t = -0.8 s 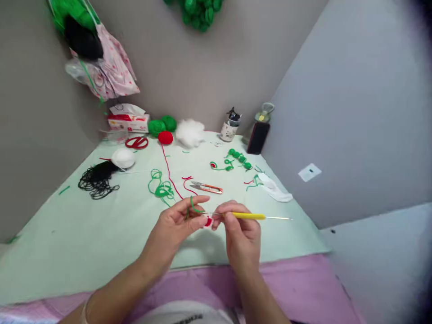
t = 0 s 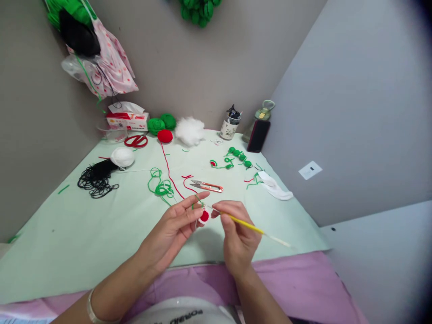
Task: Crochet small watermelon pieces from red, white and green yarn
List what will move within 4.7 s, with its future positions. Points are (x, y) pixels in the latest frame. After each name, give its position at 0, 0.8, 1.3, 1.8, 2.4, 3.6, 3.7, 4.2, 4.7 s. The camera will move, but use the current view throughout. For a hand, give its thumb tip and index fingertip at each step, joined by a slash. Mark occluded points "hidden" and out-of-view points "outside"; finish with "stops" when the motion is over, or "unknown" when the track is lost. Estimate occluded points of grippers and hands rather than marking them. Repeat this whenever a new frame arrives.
yellow-handled crochet hook: (246, 224) (225, 254) (239, 217) (246, 208) (250, 231) (215, 253) (233, 236) (248, 213) (246, 225)
left hand: (206, 208)/(209, 192) (212, 215)/(208, 189) (210, 217)/(211, 198) (208, 217)/(210, 203) (206, 215)/(208, 198) (206, 208)/(206, 194) (207, 209)/(210, 196) (207, 209)/(207, 193) (210, 212)/(208, 194)
right hand: (221, 213)/(213, 207) (214, 222)/(202, 215) (219, 211)/(211, 211) (233, 207)/(223, 213) (222, 225)/(210, 223) (207, 224)/(194, 216) (211, 219)/(200, 211) (226, 208)/(220, 208) (222, 215)/(215, 213)

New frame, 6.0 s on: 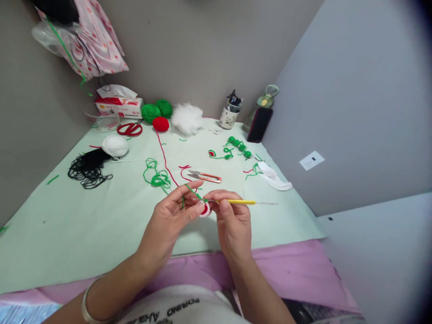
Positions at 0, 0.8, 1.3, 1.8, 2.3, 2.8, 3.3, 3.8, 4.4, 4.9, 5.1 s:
yellow-handled crochet hook: (240, 202) (232, 197) (231, 203) (241, 201) (246, 210) (242, 215) (240, 213) (244, 220) (250, 204) (243, 208) (244, 204)
small red, white and green crochet piece: (205, 209) (205, 209) (205, 213) (212, 217) (208, 210) (205, 208) (203, 209) (200, 209) (197, 213) (206, 218) (205, 213)
left hand: (205, 201)/(201, 180) (201, 200)/(200, 185) (204, 200)/(199, 179) (200, 201)/(200, 188) (201, 197)/(199, 184) (206, 199)/(203, 177) (206, 199)/(198, 171) (204, 198)/(205, 182) (204, 204)/(208, 183) (211, 209)/(211, 188) (210, 210)/(208, 185)
right hand: (220, 198)/(212, 199) (219, 195)/(211, 198) (205, 206)/(213, 204) (211, 207)/(221, 206) (211, 203)/(218, 206) (208, 204)/(208, 204) (210, 204)/(205, 204) (217, 208)/(209, 199) (234, 200)/(222, 202) (222, 203)/(212, 204) (224, 200)/(216, 200)

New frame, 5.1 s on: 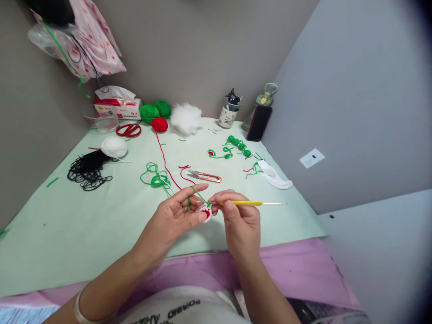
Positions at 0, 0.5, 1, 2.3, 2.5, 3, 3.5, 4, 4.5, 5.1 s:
yellow-handled crochet hook: (244, 203) (254, 206) (218, 255) (243, 195) (250, 199) (255, 212) (224, 255) (241, 217) (244, 200) (250, 200)
left hand: (210, 211)/(208, 186) (206, 207)/(206, 188) (208, 205)/(206, 182) (205, 204)/(208, 192) (204, 203)/(207, 191) (204, 205)/(205, 190) (207, 206)/(203, 184) (210, 206)/(208, 184) (204, 201)/(207, 190) (202, 203)/(206, 191)
right hand: (224, 201)/(216, 201) (234, 204)/(222, 206) (206, 220)/(195, 213) (231, 194)/(219, 201) (232, 199)/(220, 203) (231, 208)/(217, 208) (208, 222)/(194, 212) (217, 206)/(207, 204) (225, 198)/(217, 199) (233, 200)/(220, 202)

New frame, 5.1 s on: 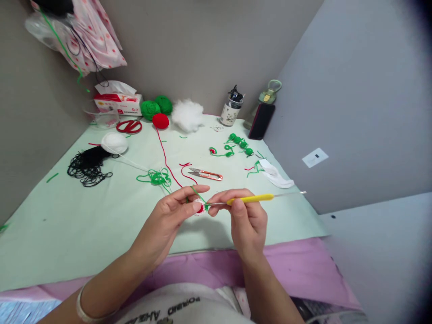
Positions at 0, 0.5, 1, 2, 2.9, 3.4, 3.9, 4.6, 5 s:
yellow-handled crochet hook: (252, 199) (244, 230) (246, 201) (239, 244) (241, 199) (253, 200) stops
left hand: (203, 200)/(207, 189) (207, 204)/(205, 183) (207, 201)/(207, 184) (207, 202)/(205, 180) (208, 200)/(209, 186) (203, 196)/(205, 186) (206, 196)/(206, 183) (204, 196)/(204, 185) (203, 196)/(205, 188)
right hand: (235, 198)/(221, 200) (221, 217)/(209, 206) (228, 198)/(217, 198) (213, 219)/(199, 209) (221, 197)/(210, 196) (235, 196)/(222, 197) (236, 196)/(222, 197) (237, 197)/(224, 198) (239, 197)/(225, 199)

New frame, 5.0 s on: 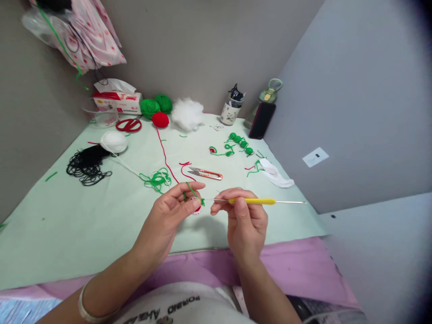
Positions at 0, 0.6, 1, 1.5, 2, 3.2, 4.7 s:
yellow-handled crochet hook: (255, 201) (254, 203) (254, 205) (245, 202) (247, 191) (228, 233) (245, 228)
left hand: (203, 196)/(205, 187) (205, 197)/(207, 189) (204, 198)/(205, 190) (214, 206)/(202, 173) (209, 199)/(207, 178) (208, 197)/(208, 180) (205, 200)/(204, 182)
right hand: (239, 197)/(225, 199) (236, 198)/(222, 200) (234, 200)/(221, 201) (227, 198)/(214, 198) (238, 190)/(225, 198) (212, 208)/(202, 200) (219, 213)/(206, 206)

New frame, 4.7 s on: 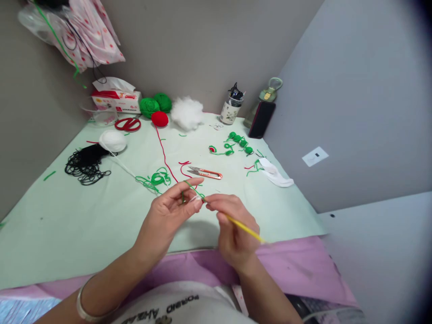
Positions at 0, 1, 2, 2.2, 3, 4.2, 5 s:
yellow-handled crochet hook: (243, 228) (251, 199) (201, 176) (184, 178) (181, 180) hidden (169, 180)
small red, white and green crochet piece: (200, 202) (195, 196) (193, 168) (192, 164) (197, 171) hidden (189, 168)
loose green yarn: (155, 181) (157, 180) (145, 175) (177, 181) (186, 183) hidden (183, 184)
left hand: (204, 199)/(202, 181) (201, 192)/(203, 181) (204, 154)/(206, 155) (193, 157)/(195, 150) (194, 155)/(196, 157) unknown
right hand: (217, 213)/(204, 205) (228, 194)/(218, 193) (203, 169)/(196, 144) (206, 164)/(198, 146) (195, 165)/(202, 169) (207, 171)/(203, 174) (198, 163)/(198, 181)

